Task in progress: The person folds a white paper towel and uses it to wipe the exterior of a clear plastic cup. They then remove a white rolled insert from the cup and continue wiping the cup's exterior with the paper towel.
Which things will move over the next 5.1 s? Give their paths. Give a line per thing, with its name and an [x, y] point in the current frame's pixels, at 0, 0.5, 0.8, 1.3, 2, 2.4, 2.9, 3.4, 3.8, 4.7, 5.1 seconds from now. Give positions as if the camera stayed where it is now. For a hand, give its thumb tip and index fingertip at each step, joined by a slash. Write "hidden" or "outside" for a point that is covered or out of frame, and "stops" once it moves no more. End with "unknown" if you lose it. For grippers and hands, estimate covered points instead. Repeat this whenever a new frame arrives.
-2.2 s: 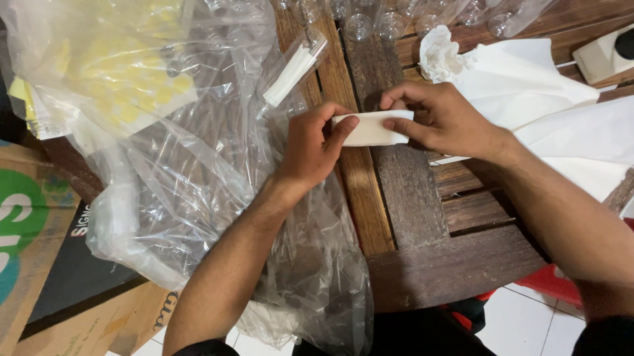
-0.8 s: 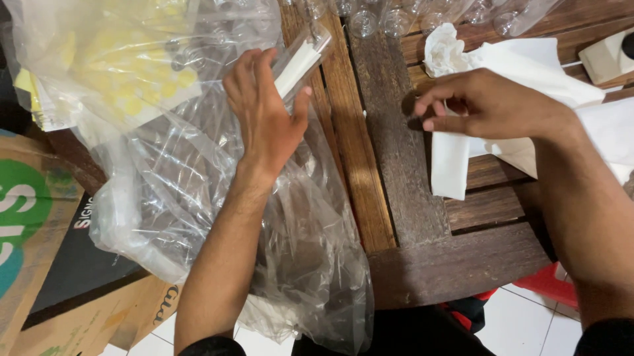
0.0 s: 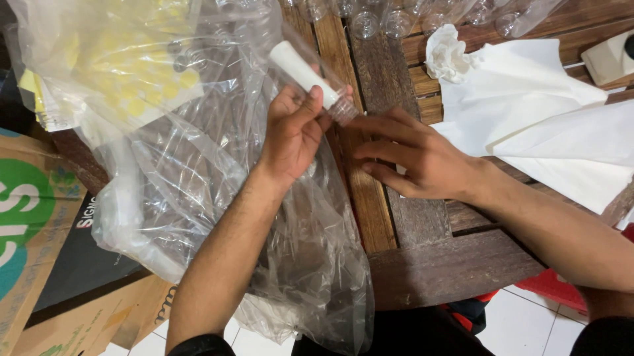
clear plastic bottle: [307, 77] [324, 85] [331, 92] [316, 87] [317, 91] [326, 94] [324, 93] [324, 96] [319, 94] [313, 90] [314, 89]
white rolled paper insert: [303, 74] [319, 86] [322, 98] [307, 99] [309, 103] [317, 95] [320, 98] [319, 107] [317, 107] [318, 108] [322, 106]
left hand: [317, 95]/[320, 70] [353, 121]/[352, 92] [376, 129]/[362, 98] [350, 116]/[337, 84] [354, 120]/[344, 89] [352, 123]/[350, 100] [352, 103]/[349, 99] [335, 103]/[337, 87] [326, 96]/[334, 83] [315, 87]/[324, 75] [320, 89]/[320, 77]
right hand: [363, 172]/[356, 156] [357, 175]/[342, 156] [355, 172]/[340, 159] [378, 211]/[351, 180] [383, 217]/[361, 191] [349, 210]/[335, 172] [375, 205]/[338, 150] [373, 213]/[347, 187] [362, 202]/[332, 164] [361, 198]/[335, 144] [363, 178]/[341, 140]

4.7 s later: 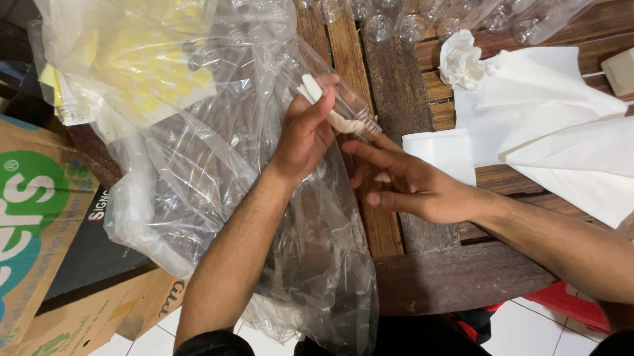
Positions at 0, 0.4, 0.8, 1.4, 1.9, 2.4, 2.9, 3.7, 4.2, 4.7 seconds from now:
clear plastic bottle: [325, 91] [326, 90] [327, 91] [323, 89] [321, 87] [268, 62] [277, 72] [347, 79] [383, 98] [373, 93]
white rolled paper insert: [330, 109] [334, 107] [342, 108] [339, 105] [334, 104] [330, 124] [353, 190] stops
crumpled white paper towel: [463, 60] [463, 60] [463, 60] [463, 60] [463, 60] [463, 60] [463, 60] [416, 92] [393, 130] [386, 133]
left hand: [328, 88]/[337, 77] [332, 90]/[332, 78] [335, 92]/[330, 76] [328, 88]/[327, 74] [324, 85]/[328, 69] [274, 65]/[288, 57] [285, 69]/[288, 67] [339, 91]/[356, 75] [362, 103]/[382, 91] [355, 105]/[374, 100]
right hand: [370, 201]/[346, 146] [374, 181]/[352, 142] [385, 161]/[355, 142] [388, 158]/[357, 141] [413, 142]/[360, 142] [395, 168]/[357, 157] [385, 165]/[384, 167] [421, 100]/[418, 87] [385, 154]/[386, 142] [383, 173]/[375, 168]

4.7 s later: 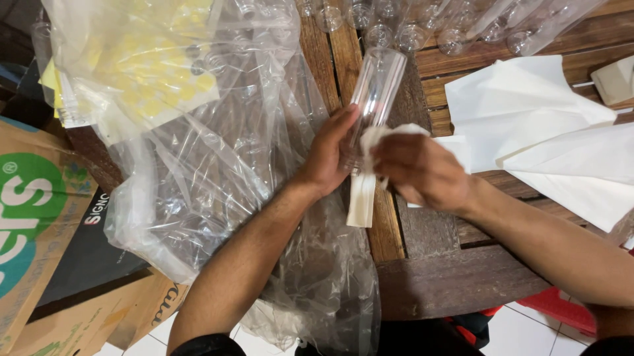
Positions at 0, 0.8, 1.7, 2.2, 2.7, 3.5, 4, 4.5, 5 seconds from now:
clear plastic bottle: [374, 102] [396, 112] [388, 116] [371, 110] [348, 95] [339, 91] [317, 82] [312, 81] [356, 101]
crumpled white paper towel: [388, 140] [400, 137] [403, 131] [397, 138] [387, 147] [384, 150] [384, 139] [395, 128] [412, 111]
left hand: [357, 113]/[375, 108] [363, 113]/[397, 107] [359, 116]/[388, 116] [356, 115]/[375, 104] [381, 143]/[351, 91] [373, 139]/[342, 86] [356, 122]/[320, 79] [353, 116]/[318, 75] [356, 117]/[356, 95]
right hand: [384, 180]/[377, 175] [380, 195]/[363, 177] [391, 177]/[382, 160] [401, 137]/[404, 135] [410, 120]/[418, 116] [400, 163]/[387, 125] [410, 130]/[396, 131] [428, 107]/[419, 112] [438, 124]/[432, 114]

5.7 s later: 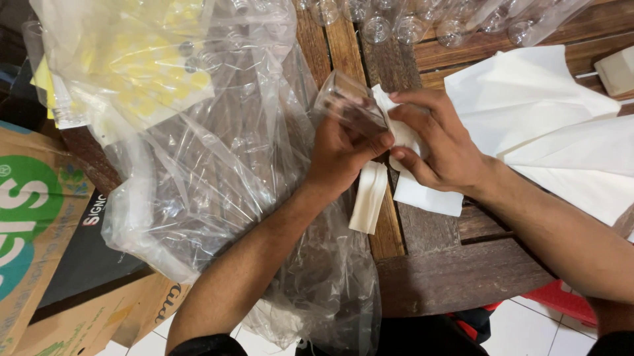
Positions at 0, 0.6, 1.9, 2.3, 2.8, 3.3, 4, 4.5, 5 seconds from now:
clear plastic bottle: [353, 107] [369, 122] [392, 121] [409, 118] [433, 113] [428, 115] [437, 134] [396, 107] [390, 102]
crumpled white paper towel: [400, 131] [408, 138] [435, 132] [451, 107] [487, 90] [476, 77] [484, 112] [435, 63] [428, 54]
left hand: [396, 135]/[373, 107] [398, 156]/[382, 114] [367, 139]/[352, 90] [375, 132]/[359, 123] [399, 149]/[383, 133] [404, 155]/[377, 124] [422, 181]/[393, 154] [385, 146]/[386, 132] [388, 141]/[361, 103]
right hand: [393, 150]/[389, 114] [412, 132]/[388, 106] [437, 86]/[439, 135] [471, 77]/[466, 115] [531, 60]/[516, 89] [494, 63]/[509, 43] [500, 71]/[529, 72] [437, 32]/[452, 31] [427, 29]/[448, 23]

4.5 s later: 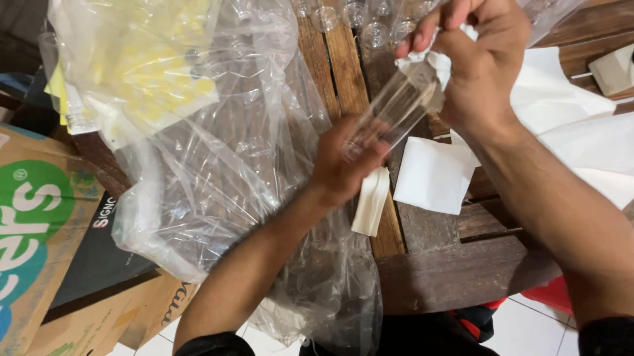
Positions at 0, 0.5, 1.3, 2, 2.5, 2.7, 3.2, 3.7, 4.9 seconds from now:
clear plastic bottle: [394, 109] [389, 104] [367, 74] [370, 91] [373, 98] [382, 99] [388, 106] [388, 116] [400, 81]
crumpled white paper towel: [431, 65] [424, 57] [373, 52] [368, 67] [384, 53] [405, 66] [402, 77] [391, 104] [409, 63]
left hand: [384, 148]/[385, 133] [387, 142]/[360, 106] [376, 134]/[371, 121] [366, 138]/[376, 121] [364, 129]/[369, 140] [377, 138]/[383, 129] [392, 147]/[371, 111] [374, 153]/[355, 110] [399, 158]/[374, 123]
right hand: [433, 36]/[447, 34] [423, 32]/[443, 26] [403, 64]/[407, 10] [360, 106]/[355, 99] [364, 104]/[344, 111] [372, 113]/[358, 92] [369, 105]/[362, 99] [361, 107]/[377, 117] [449, 34]/[419, 33]

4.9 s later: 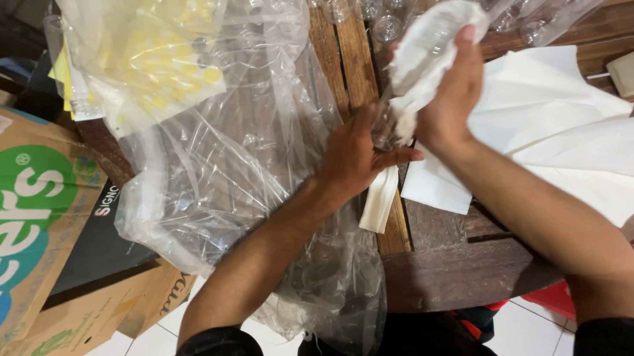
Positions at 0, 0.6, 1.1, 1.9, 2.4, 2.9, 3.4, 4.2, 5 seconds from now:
clear plastic bottle: [418, 77] [348, 62] [356, 66] [351, 82] [395, 89] [406, 101] [401, 92] [340, 78] [360, 92]
crumpled white paper towel: [428, 59] [365, 85] [368, 92] [406, 85] [447, 62] [429, 69] [412, 68] [376, 80] [416, 82]
left hand: [414, 156]/[388, 120] [369, 105]/[376, 111] [363, 105]/[365, 120] [347, 99]/[344, 70] [364, 113]/[375, 86] [401, 152]/[392, 91] [406, 143]/[379, 77] [373, 118]/[361, 71] [353, 108]/[367, 77]
right hand: [471, 31]/[439, 29] [379, 93]/[375, 103] [378, 95]/[387, 38] [419, 61]/[396, 50] [482, 17]/[464, 13] [464, 22]/[432, 33] [448, 58]/[410, 41] [386, 90]/[369, 56] [435, 60]/[415, 79]

